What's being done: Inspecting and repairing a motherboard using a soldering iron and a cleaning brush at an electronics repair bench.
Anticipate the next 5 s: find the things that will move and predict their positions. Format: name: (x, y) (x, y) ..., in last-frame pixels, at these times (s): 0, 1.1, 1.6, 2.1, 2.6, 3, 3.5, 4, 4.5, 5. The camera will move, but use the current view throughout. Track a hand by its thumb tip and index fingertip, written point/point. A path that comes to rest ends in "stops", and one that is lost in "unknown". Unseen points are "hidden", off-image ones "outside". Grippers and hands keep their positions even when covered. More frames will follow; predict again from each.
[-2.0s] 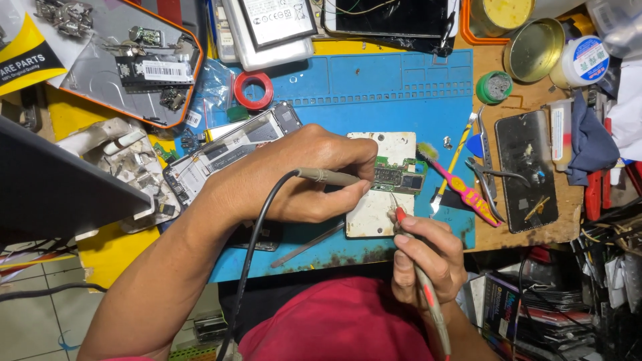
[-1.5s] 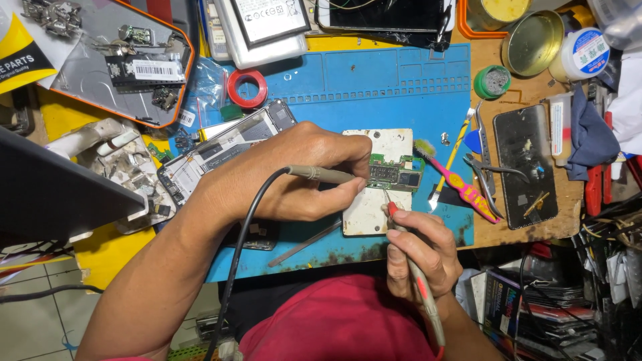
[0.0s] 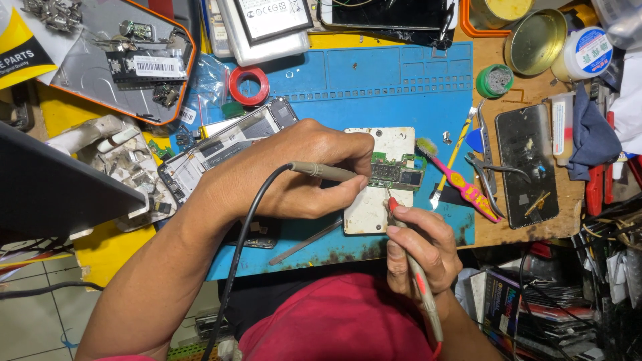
grey multimeter probe with black cable: (326, 171) (316, 147) (320, 147) (324, 154) (323, 283) (326, 298) (312, 351) hidden hidden hidden
grey and red multimeter probe with red cable: (415, 267) (391, 255) (385, 250) (385, 250) (385, 250) (385, 250) (375, 284) hidden hidden hidden
pink and yellow toothbrush: (457, 182) (457, 182) (457, 182) (461, 181) (475, 192) (475, 192) (475, 192) (475, 180) (451, 222) (451, 214)
left hand: (352, 185)/(354, 187) (361, 147)/(365, 143) (368, 145)/(369, 142) (382, 142)/(384, 128) (392, 292)/(414, 265) (247, 291)/(270, 271) (163, 316)/(193, 360) (159, 288)/(209, 280) (303, 321)/(305, 328) (385, 166)/(405, 151)
right hand: (394, 242)/(393, 230) (425, 237)/(405, 226) (410, 187)/(407, 175) (459, 180)/(459, 173) (413, 262)/(412, 241) (395, 302)/(399, 293) (411, 254)/(416, 241) (463, 174)/(462, 164) (432, 219)/(429, 196) (426, 207)/(415, 196)

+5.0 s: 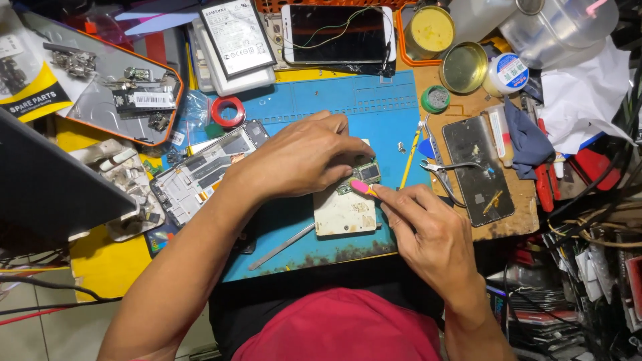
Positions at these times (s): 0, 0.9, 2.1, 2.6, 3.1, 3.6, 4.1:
small green phone motherboard: (362, 174) (356, 178) (352, 178) (356, 177) (360, 176) (353, 177) (348, 171)
pink and yellow toothbrush: (401, 206) (398, 205) (434, 176) (435, 179) (400, 201) (441, 173) (438, 172)
left hand: (346, 171)/(362, 158) (353, 178)/(358, 150) (345, 199)/(326, 169) (347, 188)/(332, 170) (348, 180)/(334, 169) (343, 181)/(328, 172) (341, 179)/(324, 169)
right hand: (383, 203)/(374, 195) (386, 207)/(380, 186) (423, 178)/(415, 158) (425, 173)/(423, 155) (388, 197)/(361, 188) (433, 169)/(416, 155) (594, 143)/(598, 123)

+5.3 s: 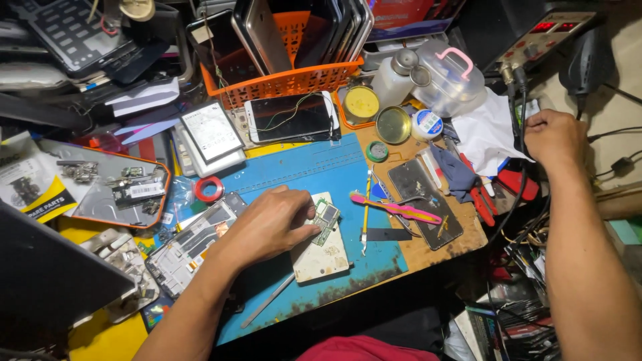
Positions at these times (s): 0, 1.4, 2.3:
green toothbrush: (522, 120) (357, 222) (357, 220)
left hand: (317, 231)/(303, 223) (313, 220)/(323, 209) (314, 218)/(323, 206)
right hand: (542, 130)/(524, 126) (344, 223)/(336, 223) (347, 220)/(337, 220)

